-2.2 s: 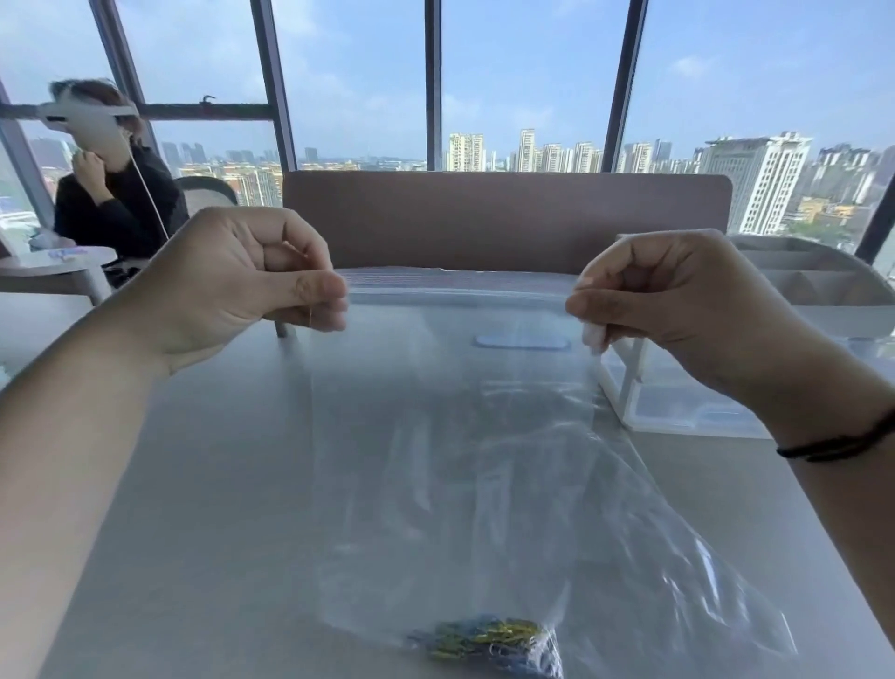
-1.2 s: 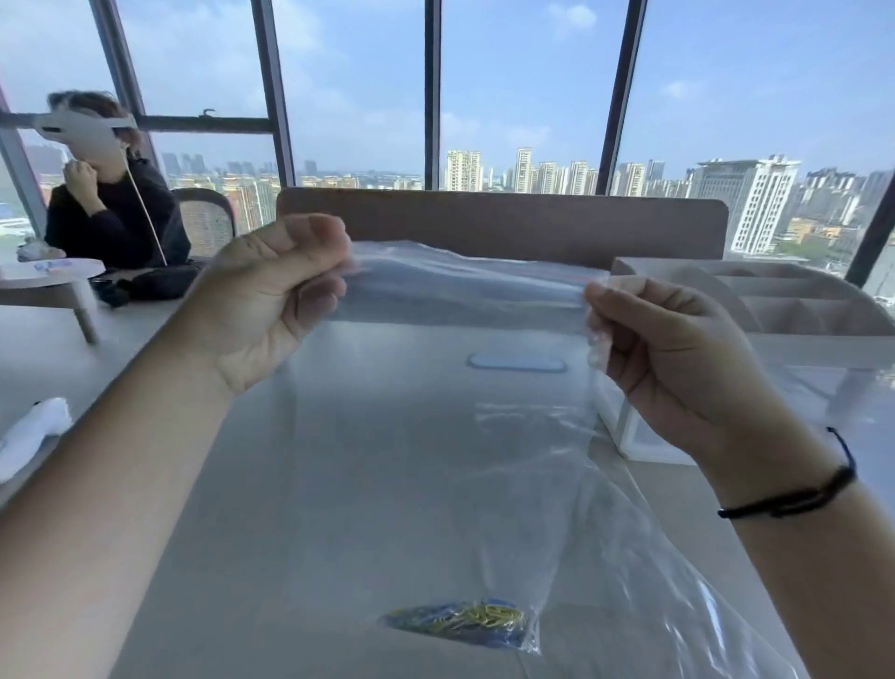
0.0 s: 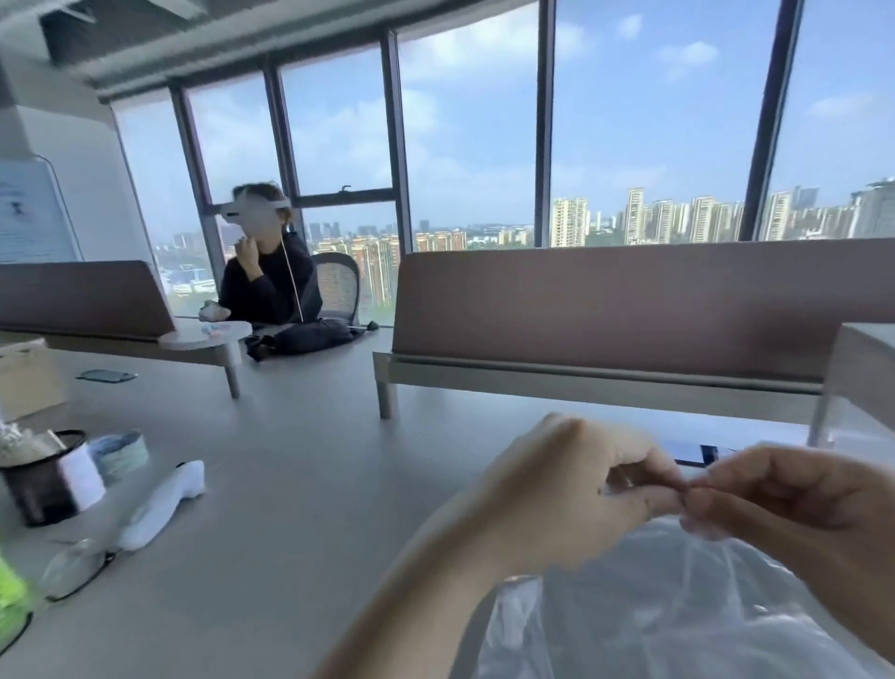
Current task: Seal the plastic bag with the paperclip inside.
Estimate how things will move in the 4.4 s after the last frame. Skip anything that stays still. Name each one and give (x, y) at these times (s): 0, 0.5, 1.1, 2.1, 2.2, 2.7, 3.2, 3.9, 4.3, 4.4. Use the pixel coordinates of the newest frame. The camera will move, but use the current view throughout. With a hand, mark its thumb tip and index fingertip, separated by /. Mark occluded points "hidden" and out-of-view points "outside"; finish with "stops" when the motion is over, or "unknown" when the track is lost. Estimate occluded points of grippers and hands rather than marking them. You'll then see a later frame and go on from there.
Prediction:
clear zip bag with colored paperclips: (594, 616) (610, 655) (631, 669) (626, 660) (628, 662) (619, 655) (612, 649) (567, 607) (526, 621) (529, 645)
left hand: (672, 490)/(677, 483) (677, 491)/(684, 506) (690, 507)/(700, 516) (612, 488)/(604, 495) (586, 484)/(582, 493) (523, 466)/(516, 465) (512, 444)/(494, 448) (458, 377)/(458, 394) (397, 416)/(390, 447) (390, 468)/(381, 488)
right hand: (747, 527)/(697, 494) (690, 505)/(697, 507) (716, 513)/(717, 525) (732, 493)/(755, 521) (743, 491)/(764, 515) (756, 487)/(778, 515) (759, 484)/(774, 507) (713, 519)/(676, 503) (621, 598)/(604, 601) (631, 606)/(610, 593)

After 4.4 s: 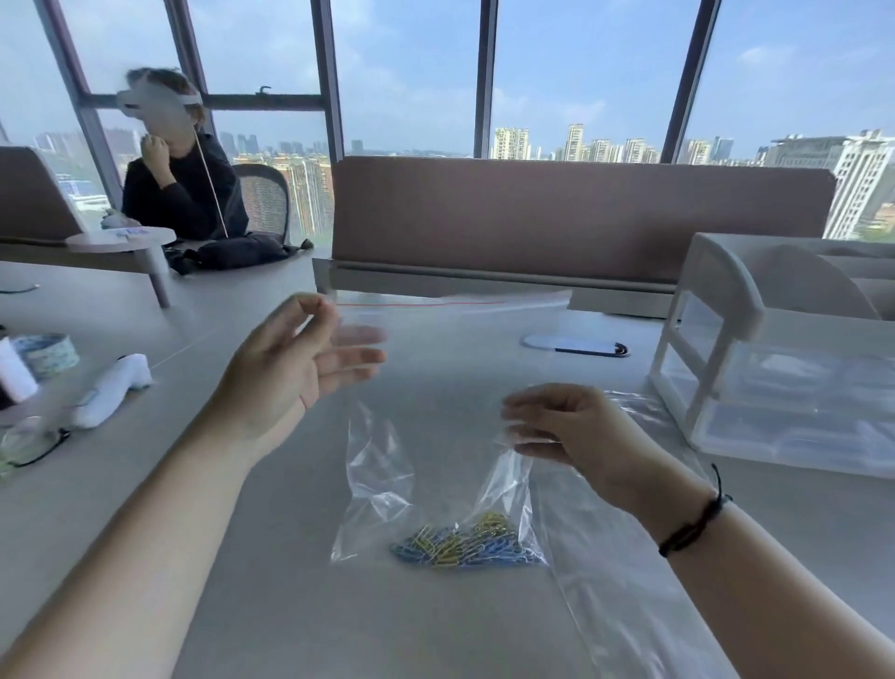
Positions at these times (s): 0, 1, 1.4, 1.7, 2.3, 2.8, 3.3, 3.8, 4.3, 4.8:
clear zip bag with colored paperclips: (445, 431) (456, 486) (455, 482) (464, 481) (459, 479) (465, 483) (457, 489) (455, 503) (479, 518) (478, 517)
left hand: (341, 303)/(334, 323) (393, 439)/(394, 447) (404, 415)/(398, 419) (414, 455)/(401, 414) (419, 462)/(412, 460) (426, 480)/(421, 431) (412, 477)/(417, 458) (420, 484)/(415, 472) (489, 503)/(486, 435) (503, 566)/(485, 466)
right hand: (518, 415)/(504, 408) (560, 448)/(549, 448) (543, 421)/(535, 422) (535, 452)/(536, 462) (535, 436)/(527, 443) (514, 497)/(532, 502) (521, 491)/(507, 474) (530, 510)/(500, 499) (529, 499)/(498, 503) (521, 508)/(520, 513)

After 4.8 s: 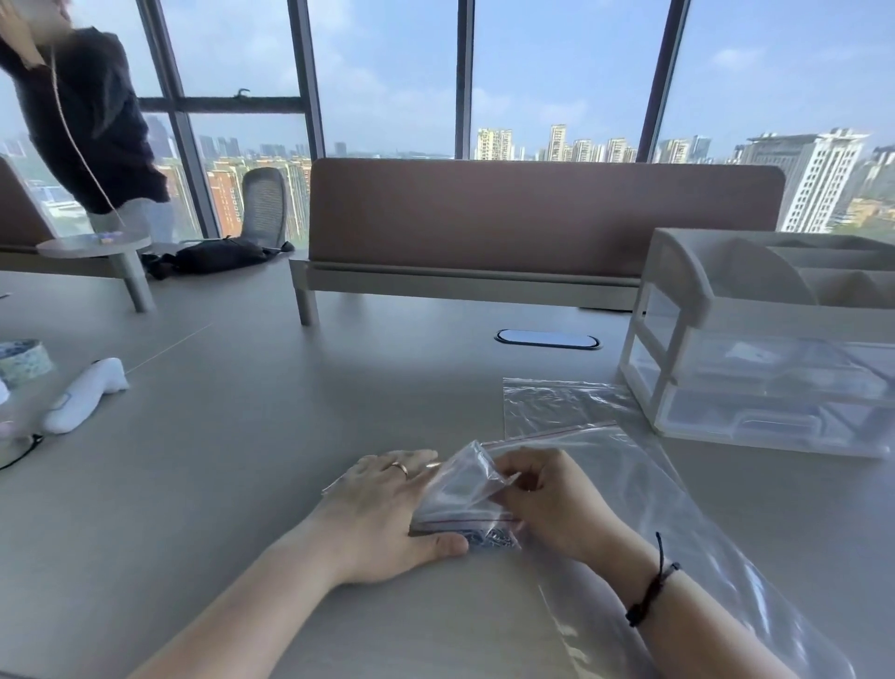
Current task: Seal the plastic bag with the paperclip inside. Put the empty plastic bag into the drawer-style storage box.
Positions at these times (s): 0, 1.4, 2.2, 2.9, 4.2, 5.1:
clear zip bag with colored paperclips: (445, 501) (381, 451) (355, 446) stops
empty clear zip bags: (629, 504) (629, 504) (605, 450) (611, 458) (644, 502) (614, 478)
left hand: (469, 547)/(456, 454) (436, 498)/(427, 441) (511, 487)/(504, 487) (539, 526)/(539, 504) (508, 450)/(526, 457) (617, 543)/(612, 482)
right hand: (489, 493)/(488, 497) (589, 631)/(561, 525) (525, 466)/(554, 431) (635, 529)/(636, 512) (728, 484)/(723, 500) (629, 460)/(643, 412)

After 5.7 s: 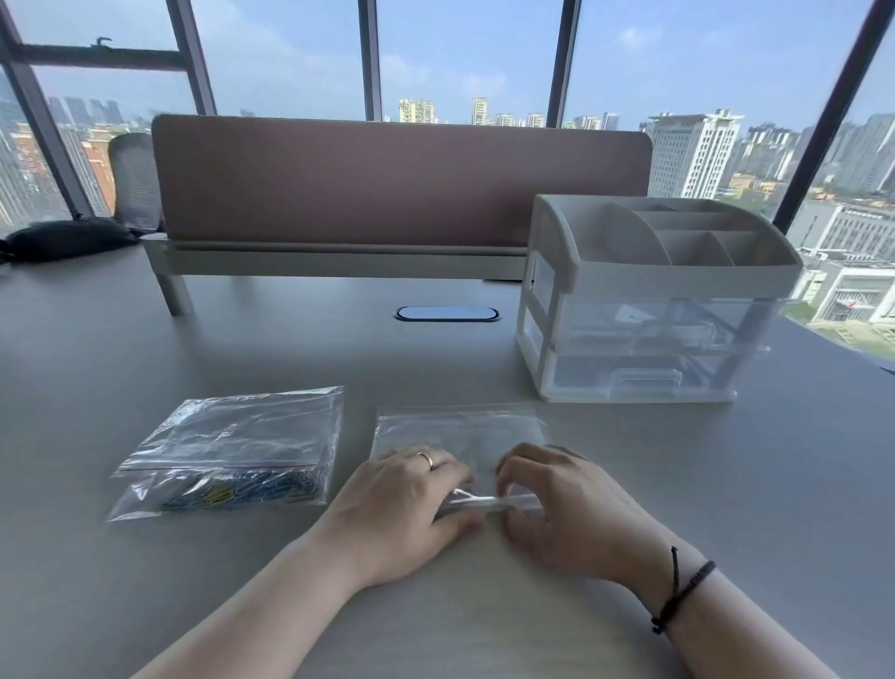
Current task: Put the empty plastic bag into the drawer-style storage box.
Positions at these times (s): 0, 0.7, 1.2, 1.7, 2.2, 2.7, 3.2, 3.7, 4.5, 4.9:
empty clear zip bags: (468, 462) (535, 429) (611, 478) (643, 459) (663, 480) (710, 505) (765, 412) (734, 370) (738, 378) (725, 390)
translucent plastic drawer: (639, 375) (639, 375) (639, 375) (647, 371) (720, 406) (764, 405) stops
left hand: (487, 510)/(474, 480) (468, 418)/(472, 433) (514, 448)/(525, 451) (525, 441)/(527, 441) (513, 440)/(524, 435) (542, 450)/(527, 440) (581, 364)/(568, 345) (632, 380)/(624, 369) (626, 407)/(605, 447) (625, 405)/(615, 442)
right hand: (508, 516)/(499, 499) (551, 450)/(563, 387) (637, 432)/(642, 409) (648, 363)/(648, 377) (695, 414)/(689, 425) (754, 409)/(755, 409) (674, 384)/(675, 388) (739, 366)/(742, 379) (737, 390)/(739, 397) (603, 405)/(619, 377)

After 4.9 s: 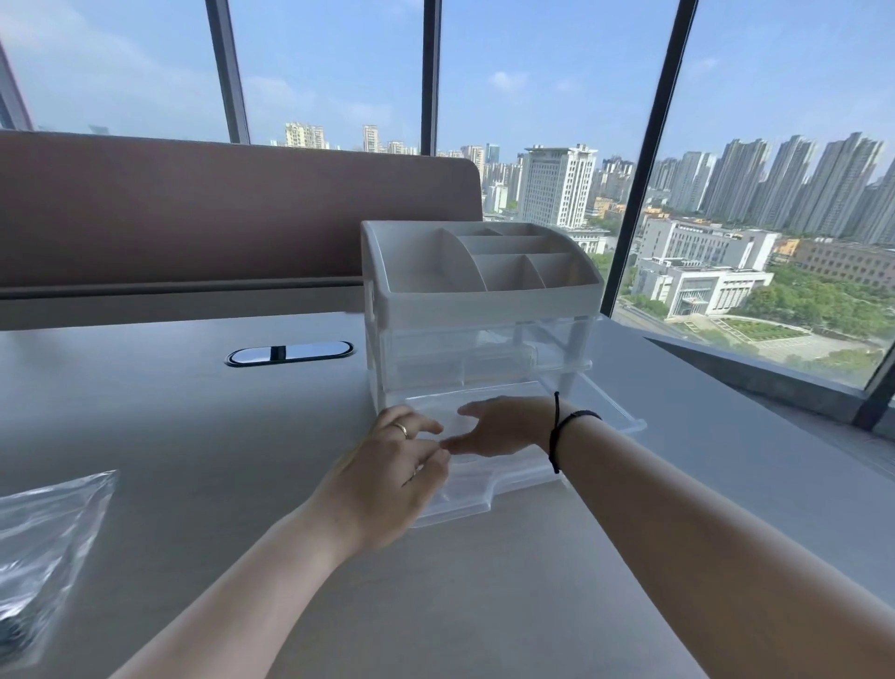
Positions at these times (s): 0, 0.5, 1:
empty clear zip bags: (482, 445) (465, 437) (465, 437)
translucent plastic drawer: (510, 458) (510, 458) (481, 419)
left hand: (443, 449)/(440, 490) (440, 462)/(429, 423) (406, 429)/(380, 402)
right hand: (436, 446)/(461, 408) (481, 449)/(500, 417) (499, 424)/(521, 429)

